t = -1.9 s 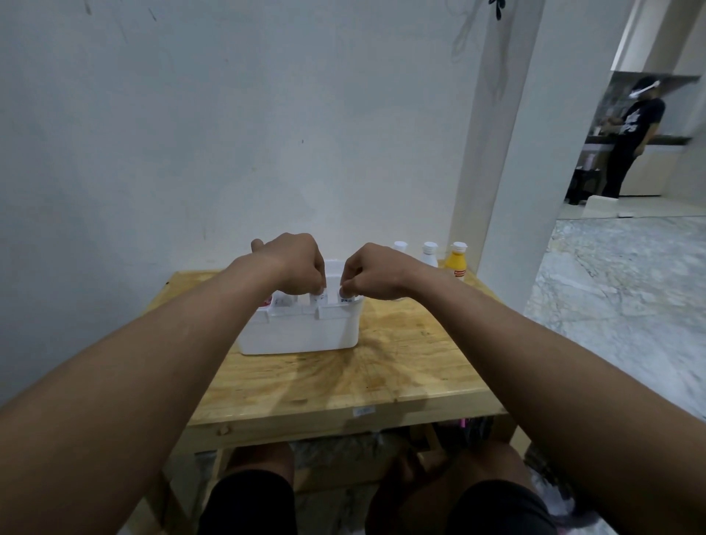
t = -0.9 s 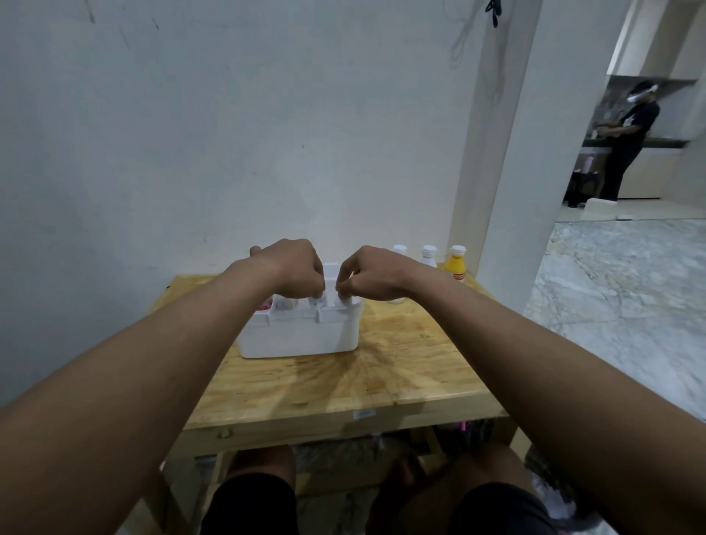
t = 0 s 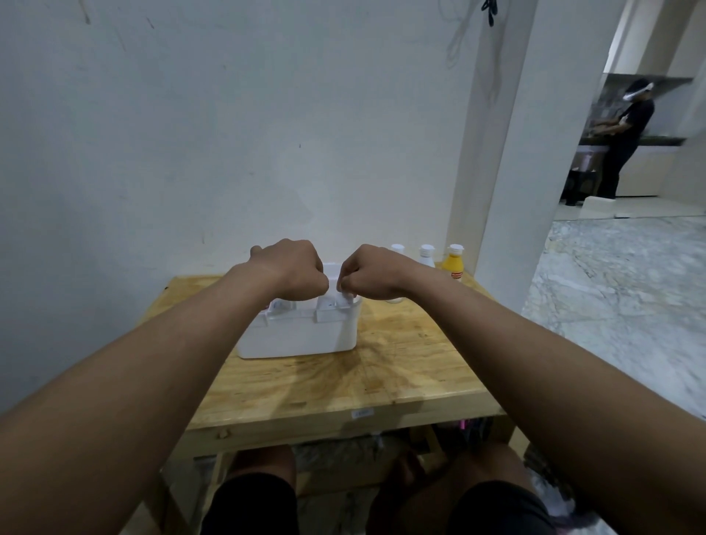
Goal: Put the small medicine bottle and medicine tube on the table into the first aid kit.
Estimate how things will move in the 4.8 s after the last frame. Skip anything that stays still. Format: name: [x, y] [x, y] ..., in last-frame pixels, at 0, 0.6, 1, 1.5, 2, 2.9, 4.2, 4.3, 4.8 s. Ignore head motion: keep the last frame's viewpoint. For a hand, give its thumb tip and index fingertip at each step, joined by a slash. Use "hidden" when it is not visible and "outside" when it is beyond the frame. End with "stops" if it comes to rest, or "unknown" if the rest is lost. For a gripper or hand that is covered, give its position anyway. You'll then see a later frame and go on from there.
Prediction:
white bottle with green label: [396, 250] [396, 250] [396, 250] [396, 275] [386, 238] [313, 267] [310, 294] [310, 294] [307, 284]
white bottle with red label: [426, 258] [426, 258] [426, 258] [426, 275] [423, 241] [348, 242] [335, 286] stops
left hand: [315, 278]/[321, 283] [338, 262]/[346, 269] [386, 247]/[385, 221] [402, 256]/[401, 246] [390, 214]/[385, 204] [317, 236]/[312, 224] [316, 267]/[308, 255] [317, 267]/[307, 254] [312, 279]/[303, 283]
right hand: [350, 283]/[340, 291] [365, 265]/[355, 271] [418, 237]/[404, 225] [427, 250]/[425, 244] [424, 215]/[427, 210] [351, 208]/[354, 203] [330, 268]/[335, 257] [330, 268]/[332, 250] [404, 245]/[397, 236]

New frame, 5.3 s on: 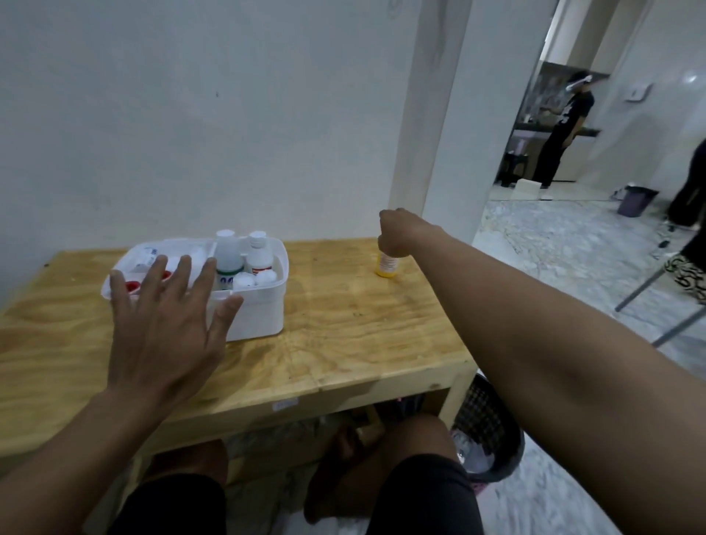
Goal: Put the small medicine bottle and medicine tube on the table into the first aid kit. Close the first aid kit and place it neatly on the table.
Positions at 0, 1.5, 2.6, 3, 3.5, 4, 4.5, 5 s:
white first aid kit with clear lid: [210, 293] [210, 293] [210, 293] [210, 293] [210, 293] [206, 291] [198, 289] [189, 296]
yellow bottle with white cap: [388, 260] [223, 256] [228, 269] stops
left hand: [233, 296]/[204, 267] [219, 299]/[202, 266] [183, 218]/[187, 190] [161, 199]/[156, 218] [154, 224]/[151, 240] [147, 195]/[147, 205] [110, 171]/[128, 191] [117, 206]/[127, 224]
right hand: [387, 235]/[387, 228] [230, 226]/[228, 211] [247, 194]/[260, 205] [254, 201]/[272, 220] [279, 222]/[279, 233] [267, 188]/[275, 206] [274, 181]/[276, 192] [276, 215]/[272, 221]

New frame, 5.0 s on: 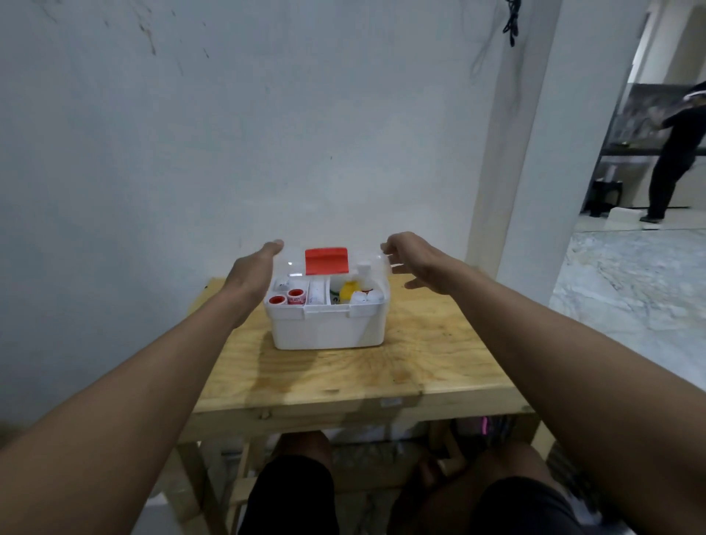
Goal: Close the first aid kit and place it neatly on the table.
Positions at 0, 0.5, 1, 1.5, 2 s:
white first aid kit with clear lid: [328, 306] [329, 310] [328, 312] [328, 309] [347, 286]
left hand: [278, 242]/[276, 255] [309, 280]/[287, 257] [320, 315]/[290, 267] [316, 325]/[282, 266] [330, 310]/[295, 250]
right hand: [385, 246]/[377, 252] [354, 265]/[372, 253] [342, 315]/[370, 261] [350, 323]/[376, 260] [373, 309]/[400, 251]

